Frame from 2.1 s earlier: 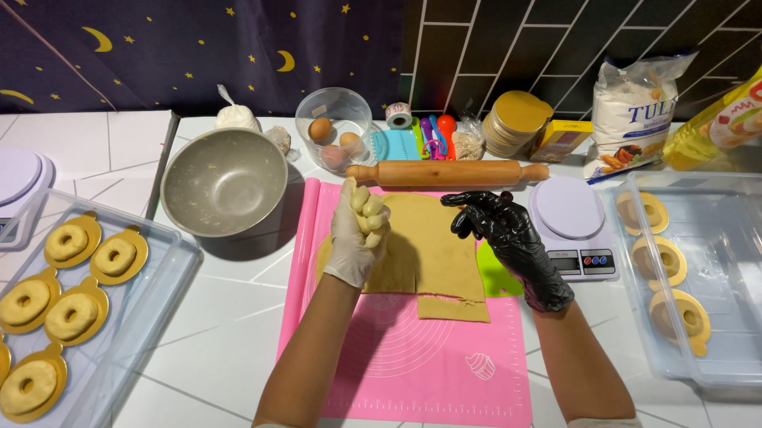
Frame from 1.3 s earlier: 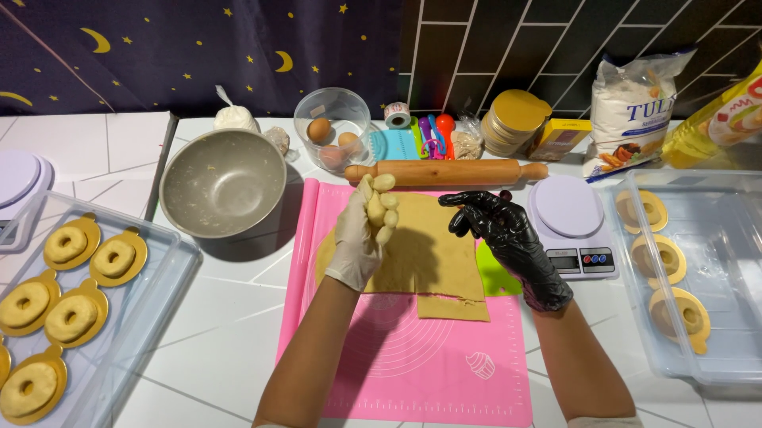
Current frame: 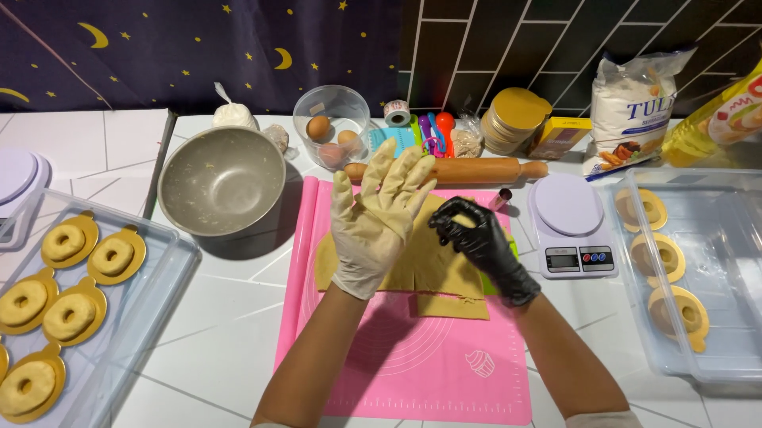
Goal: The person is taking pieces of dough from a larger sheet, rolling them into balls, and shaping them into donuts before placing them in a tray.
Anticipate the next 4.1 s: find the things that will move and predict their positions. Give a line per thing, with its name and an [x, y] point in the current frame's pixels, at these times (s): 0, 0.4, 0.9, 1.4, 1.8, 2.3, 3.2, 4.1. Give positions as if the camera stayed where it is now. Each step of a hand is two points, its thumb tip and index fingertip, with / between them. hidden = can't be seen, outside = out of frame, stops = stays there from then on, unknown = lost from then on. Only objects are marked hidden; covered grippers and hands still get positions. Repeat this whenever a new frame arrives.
small ball of dough: [464, 222] [467, 227] [470, 232] [474, 220] [472, 216] [424, 211] [368, 204] [372, 209]
left hand: [340, 174]/[387, 144] [341, 178]/[379, 141] [346, 169]/[380, 141] [371, 178]/[398, 164] [353, 170]/[398, 177] [348, 175]/[387, 162] [346, 173]/[371, 178] [350, 173]/[381, 187]
right hand: [430, 220]/[432, 219] [402, 264]/[400, 252] [464, 190]/[468, 233] [473, 185]/[460, 208] [480, 181]/[454, 195] [428, 225]/[431, 178] [481, 190]/[466, 181] [461, 195]/[446, 198]

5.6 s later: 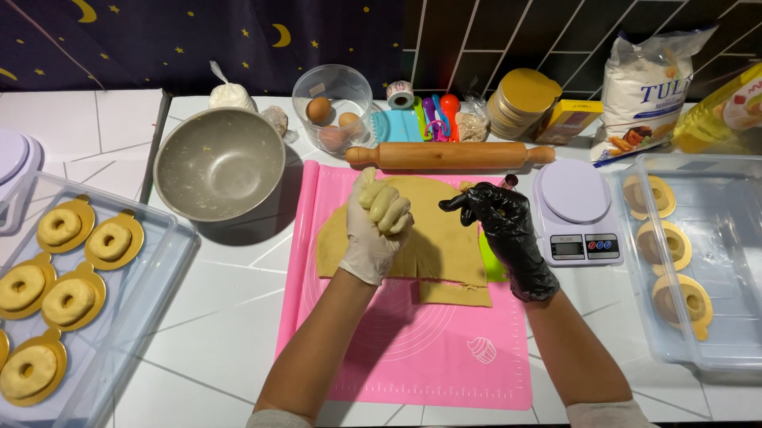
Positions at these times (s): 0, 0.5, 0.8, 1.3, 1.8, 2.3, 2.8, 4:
small ball of dough: [375, 200] [394, 201] [402, 199] [432, 208] [435, 205] [436, 199] [439, 187] [437, 193]
left hand: [366, 168]/[365, 204] [387, 162]/[399, 151] [365, 156]/[414, 144] [407, 170]/[438, 164] [426, 180]/[429, 184] [445, 193]/[448, 186] [448, 204]/[441, 161] [452, 208]/[451, 188]
right hand: [465, 192]/[460, 211] [475, 188]/[468, 206] [444, 204]/[452, 177] [426, 218]/[435, 187] [428, 216]/[439, 179] [445, 211]/[459, 174] [454, 197]/[467, 173] [465, 207]/[468, 190]

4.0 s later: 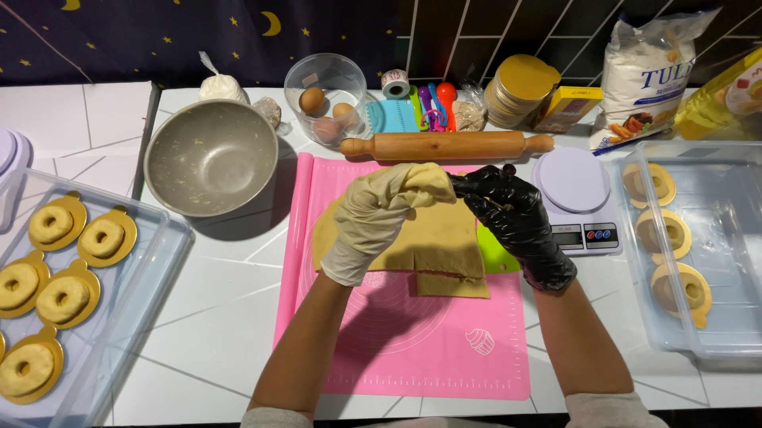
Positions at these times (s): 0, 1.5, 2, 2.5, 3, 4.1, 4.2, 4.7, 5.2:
small ball of dough: [433, 184] [441, 200] [458, 193] [437, 185] [446, 189] [440, 185] [438, 187] [444, 203] [450, 189]
left hand: [448, 200]/[447, 179] [449, 199]/[449, 174] [446, 199]/[453, 178] [438, 193]/[437, 161] [459, 212]/[450, 164] [441, 175]/[439, 163] [450, 182]/[439, 157] [440, 185]/[449, 160] [456, 225]/[457, 178]
right hand: [462, 198]/[465, 181] [431, 218]/[445, 166] [457, 196]/[473, 176] [440, 208]/[453, 174] [447, 200]/[459, 167] [452, 199]/[464, 170] [452, 198]/[466, 166] [442, 225]/[447, 177] [447, 209]/[465, 176]

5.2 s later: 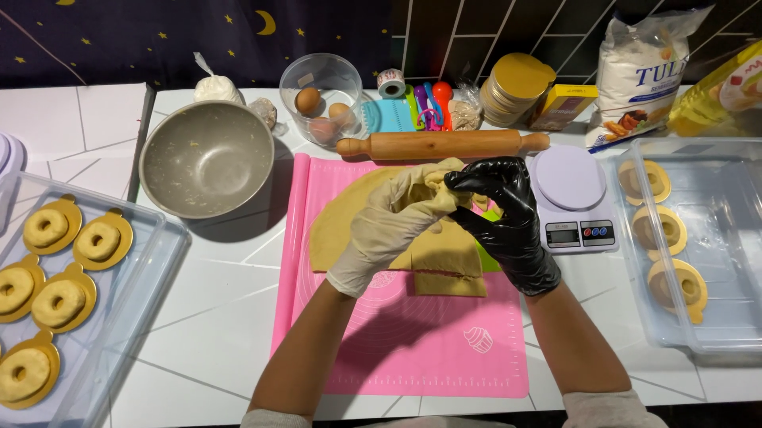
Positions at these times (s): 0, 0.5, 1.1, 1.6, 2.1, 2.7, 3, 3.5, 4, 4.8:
small ball of dough: [448, 188] [446, 193] [448, 186] [435, 184] [436, 201] [449, 204] [449, 212] [446, 199] [435, 194] [448, 200]
left hand: [455, 224]/[454, 177] [454, 196]/[451, 193] [443, 196]/[435, 163] [448, 181]/[446, 165] [448, 191]/[449, 188] [450, 197]/[456, 196] [454, 214]/[454, 209] [450, 192]/[454, 188] [450, 191]/[451, 184] [461, 202]/[456, 182]
right hand: [446, 208]/[462, 175] [459, 197]/[460, 178] [443, 199]/[459, 159] [432, 208]/[451, 162] [426, 223]/[443, 173] [452, 217]/[470, 178] [439, 223]/[444, 174] [465, 192]/[455, 176] [439, 202]/[439, 174] [445, 215]/[445, 176]

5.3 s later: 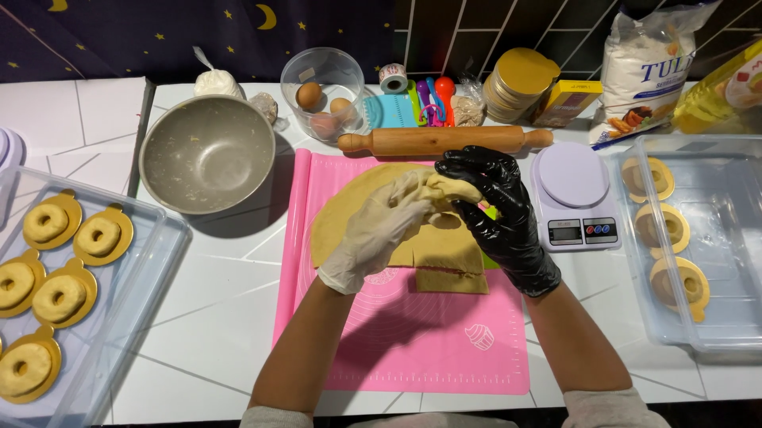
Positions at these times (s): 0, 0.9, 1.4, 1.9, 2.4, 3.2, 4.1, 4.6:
small ball of dough: [452, 190] [449, 205] [442, 202] [450, 200] [485, 188] [468, 198] [488, 186] [472, 204]
left hand: [430, 199]/[433, 183] [446, 199]/[459, 195] [439, 180]/[445, 201] [445, 192]/[446, 200] [420, 168]/[438, 177] [387, 146]/[405, 155] [384, 146]/[409, 151] [385, 144]/[399, 154]
right hand: [451, 200]/[449, 170] [437, 226]/[442, 164] [427, 231]/[440, 166] [444, 211]/[460, 164] [444, 194]/[464, 169] [427, 201]/[436, 183] [503, 150]/[467, 168] [487, 156]/[486, 196]

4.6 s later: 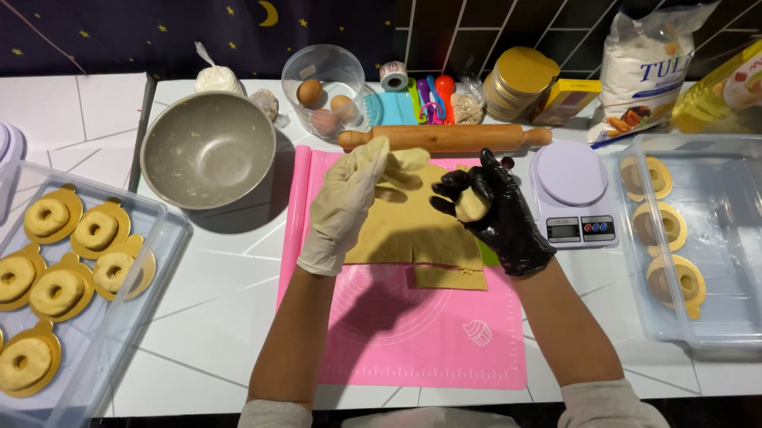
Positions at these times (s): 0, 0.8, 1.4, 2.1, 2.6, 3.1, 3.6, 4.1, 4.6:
small ball of dough: [472, 204] [484, 190] [468, 182] [468, 192] [479, 201] [471, 185] [477, 195] [462, 181] [471, 196]
left hand: [387, 144]/[401, 154] [388, 162]/[406, 135] [370, 149]/[405, 145] [365, 144]/[394, 143] stops
right hand: [487, 157]/[485, 196] [489, 160]/[476, 174] [454, 180]/[446, 173] [482, 166]/[465, 181] [477, 176]/[457, 156] [481, 163]/[458, 153] [484, 163]/[462, 185] [475, 159]/[448, 162] [473, 160]/[452, 173]

